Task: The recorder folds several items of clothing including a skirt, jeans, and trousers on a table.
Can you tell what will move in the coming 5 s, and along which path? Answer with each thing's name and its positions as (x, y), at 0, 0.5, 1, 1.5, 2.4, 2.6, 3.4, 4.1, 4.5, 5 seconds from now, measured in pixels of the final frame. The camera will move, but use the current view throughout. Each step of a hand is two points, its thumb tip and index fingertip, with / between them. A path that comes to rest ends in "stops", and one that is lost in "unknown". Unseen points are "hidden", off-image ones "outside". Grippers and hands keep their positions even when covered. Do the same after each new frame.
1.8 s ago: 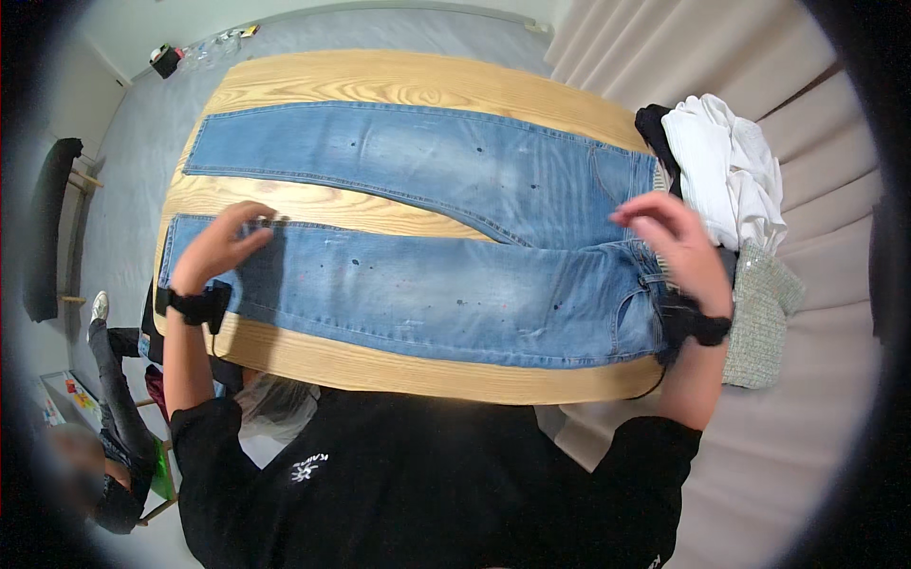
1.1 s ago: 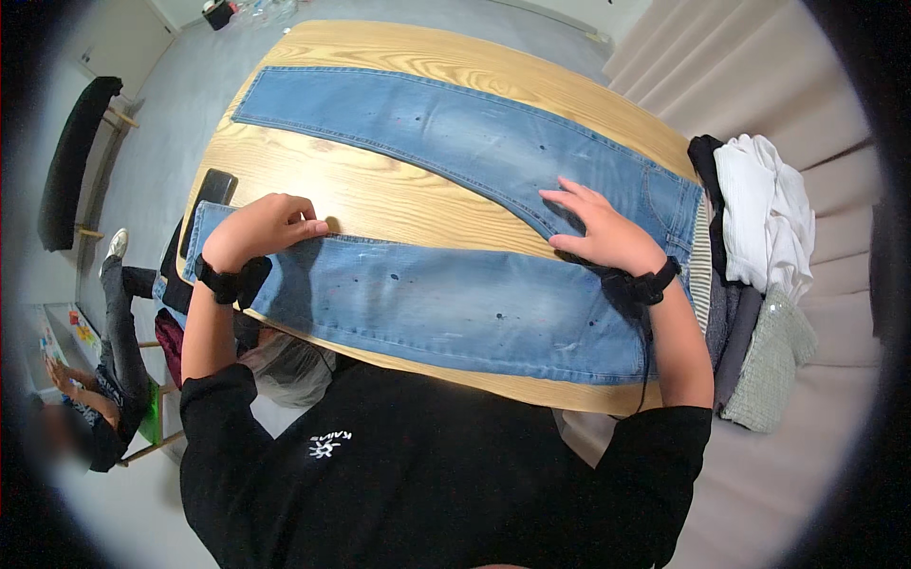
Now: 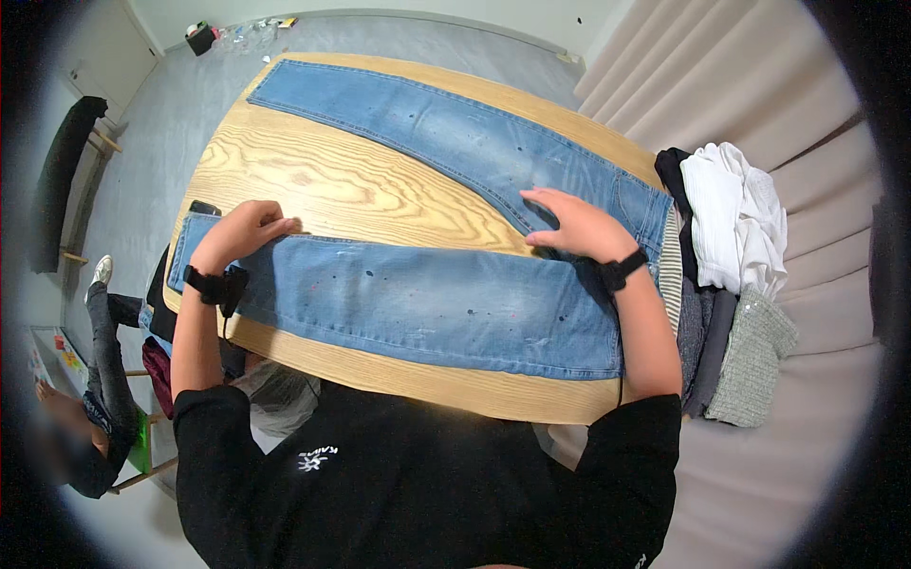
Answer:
blue jeans: (484, 259) (498, 274) (498, 274) (498, 274) (498, 274) (498, 274) (498, 274) (518, 279) stops
left hand: (290, 224)/(277, 230) (318, 224)/(313, 218) (421, 182)/(418, 202) (404, 176)/(403, 193) (413, 214)/(408, 215) (410, 215)/(404, 217) (351, 240)/(359, 221) (350, 264)/(350, 246) (344, 269)/(348, 248) (348, 263)/(347, 248)
right hand: (535, 240)/(529, 190) (559, 309)/(560, 280) (548, 317)/(550, 284) (520, 244)/(516, 217) (512, 262)/(500, 257) (514, 259)/(504, 254) (613, 282)/(617, 266) (643, 279)/(654, 269) stops

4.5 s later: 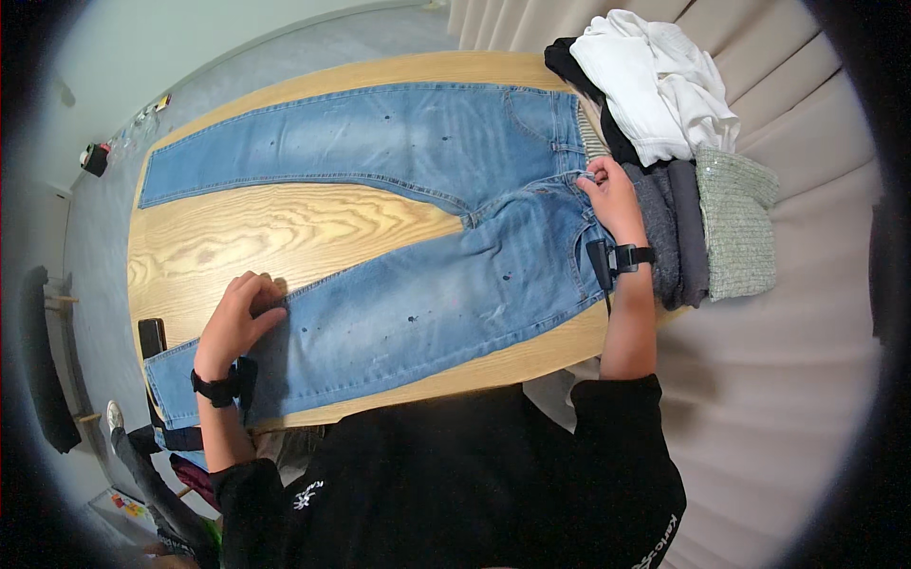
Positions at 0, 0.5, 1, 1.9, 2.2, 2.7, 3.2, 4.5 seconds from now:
blue jeans: (448, 245) (448, 245) (450, 245) (452, 248) (450, 249) (444, 251) (432, 262) (432, 262)
left hand: (279, 319)/(273, 299) (280, 311)/(272, 299) (278, 297)/(272, 296) (264, 276)/(265, 280) (265, 278)/(263, 283) (265, 276)/(265, 281) (269, 303)/(273, 288) (194, 399)/(190, 366)
right hand: (581, 180)/(591, 171) (587, 180)/(584, 169) (584, 179)/(579, 169) (587, 182)/(580, 172) (587, 185)/(582, 174) (587, 178)/(588, 170) (599, 188)/(594, 171) (624, 280)/(612, 236)

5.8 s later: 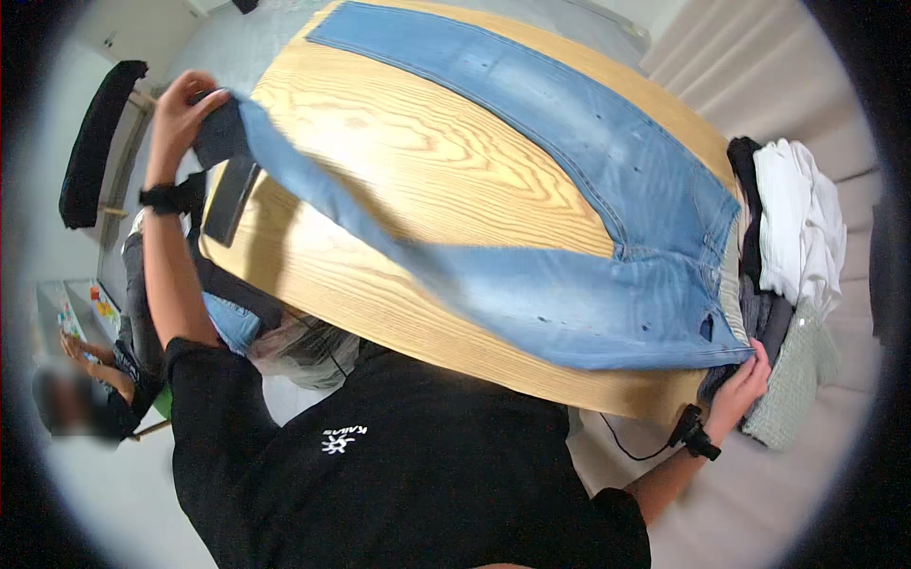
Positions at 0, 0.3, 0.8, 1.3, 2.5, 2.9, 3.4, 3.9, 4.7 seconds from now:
blue jeans: (548, 263) (525, 222) (554, 251) (544, 216) (559, 145) (560, 160) (553, 152) (557, 156) (539, 192)
left hand: (219, 92)/(212, 88) (265, 104)/(256, 90) (243, 117)/(245, 112) (218, 95)/(220, 90) (309, 9)/(296, 11) (335, 46)/(316, 43) (328, 49)/(325, 53) (327, 24)/(330, 24) (301, 74)/(293, 60)
right hand: (753, 358)/(755, 341) (773, 314)/(774, 303) (729, 308)/(739, 298) (755, 291)/(762, 296) (749, 267)/(763, 255) (719, 263)/(735, 253) (715, 261)/(738, 247) (711, 279)/(737, 257) (705, 307)/(730, 281)

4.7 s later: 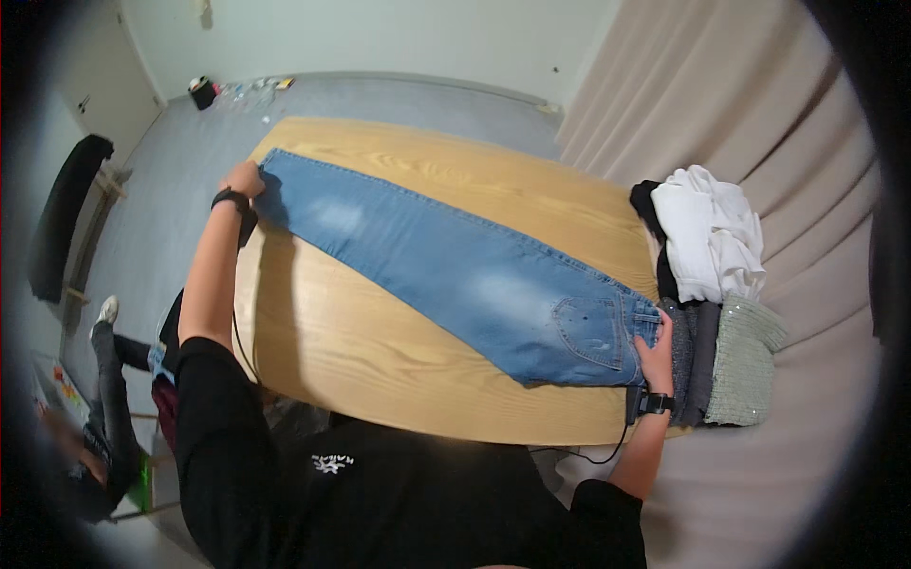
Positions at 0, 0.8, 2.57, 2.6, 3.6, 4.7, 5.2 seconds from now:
blue jeans: (470, 277) (463, 293) (438, 291) (438, 290) (426, 267) (445, 283) (457, 291)
left hand: (259, 183)/(252, 169) (240, 191)/(232, 184) (208, 187)/(211, 189) (209, 186)/(212, 189) (266, 135)/(265, 127) (341, 249)/(371, 233) (332, 274)/(361, 235)
right hand: (637, 338)/(655, 308) (654, 322)/(662, 306) (617, 327)/(633, 308) (619, 329)/(633, 311) (590, 316)/(593, 299) (591, 320)/(602, 301) (621, 315)/(627, 303)

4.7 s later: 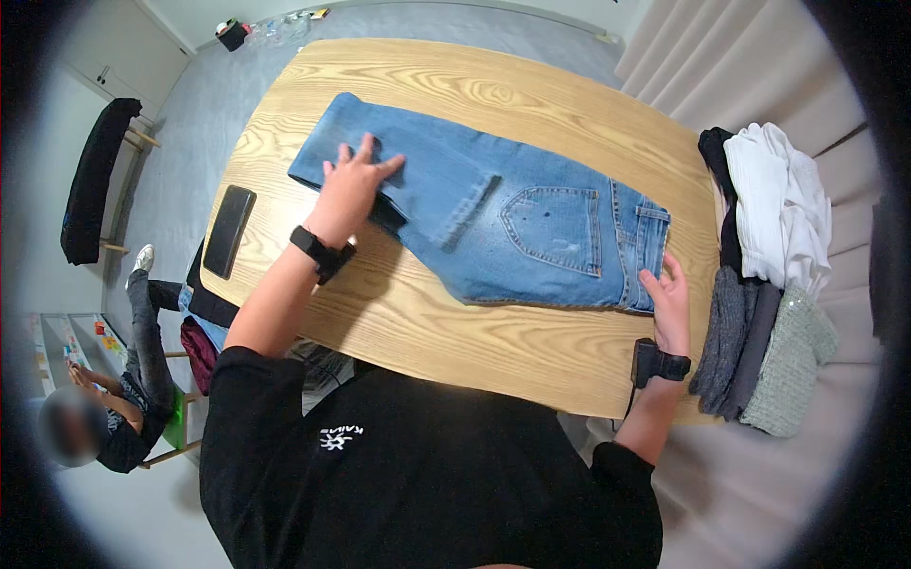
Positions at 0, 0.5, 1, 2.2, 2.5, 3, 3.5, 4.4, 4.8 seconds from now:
blue jeans: (484, 213) (497, 225) (522, 225) (484, 201) (494, 204) (836, 133) (820, 222) (803, 215) (803, 215)
left hand: (366, 176)/(401, 158) (357, 203)/(389, 160) (434, 238)/(460, 200) (378, 188)/(391, 180) (384, 192)/(393, 172) (435, 151)/(459, 106) (411, 181)/(423, 174) (300, 273)/(306, 270) (242, 316)/(245, 308)
right hand: (643, 273)/(657, 252) (676, 273)/(684, 259) (681, 273)/(691, 258) (538, 247)/(550, 214) (541, 259)/(574, 208) (856, 218)/(857, 215) (803, 263)/(797, 259) (811, 214)/(825, 218) (595, 202)/(588, 170)

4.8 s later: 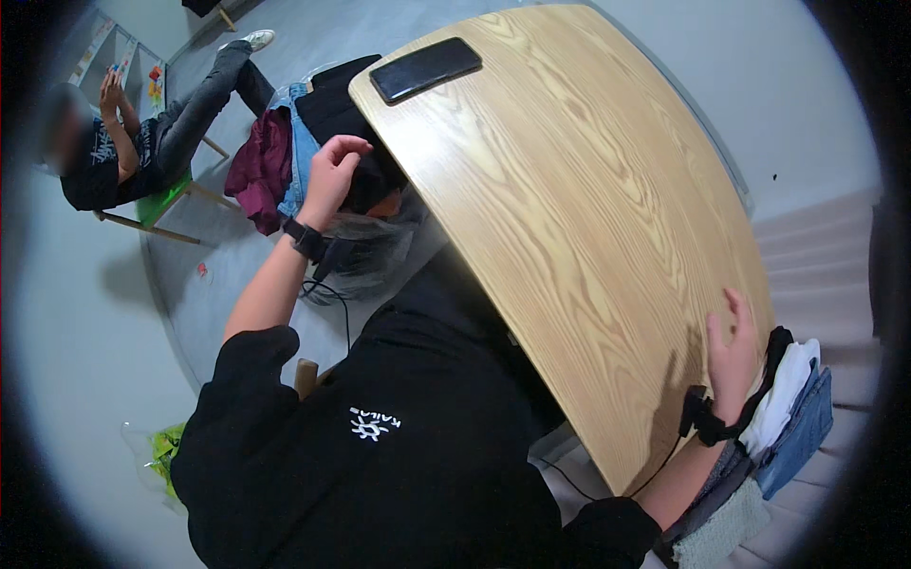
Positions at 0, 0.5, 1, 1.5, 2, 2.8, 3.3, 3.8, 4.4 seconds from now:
black trousers: (342, 114) (342, 114) (363, 132) (362, 126) (302, 78) (716, 276) (719, 248) (708, 258) (694, 254)
left hand: (355, 151)/(364, 147) (345, 138)/(328, 141) (365, 134)/(338, 113) (348, 106)/(341, 93) (274, 51)/(270, 38) (613, 306)/(641, 293) (653, 266)/(661, 266) (688, 232)/(704, 227) (560, 141)/(558, 130)
right hand: (719, 318)/(729, 294) (643, 299)/(638, 280) (647, 301)/(641, 288) (680, 316)/(678, 300) (684, 329)/(683, 315) (702, 331)/(692, 307) (675, 313)/(689, 295) (682, 319)/(698, 297) (711, 375)/(726, 364)

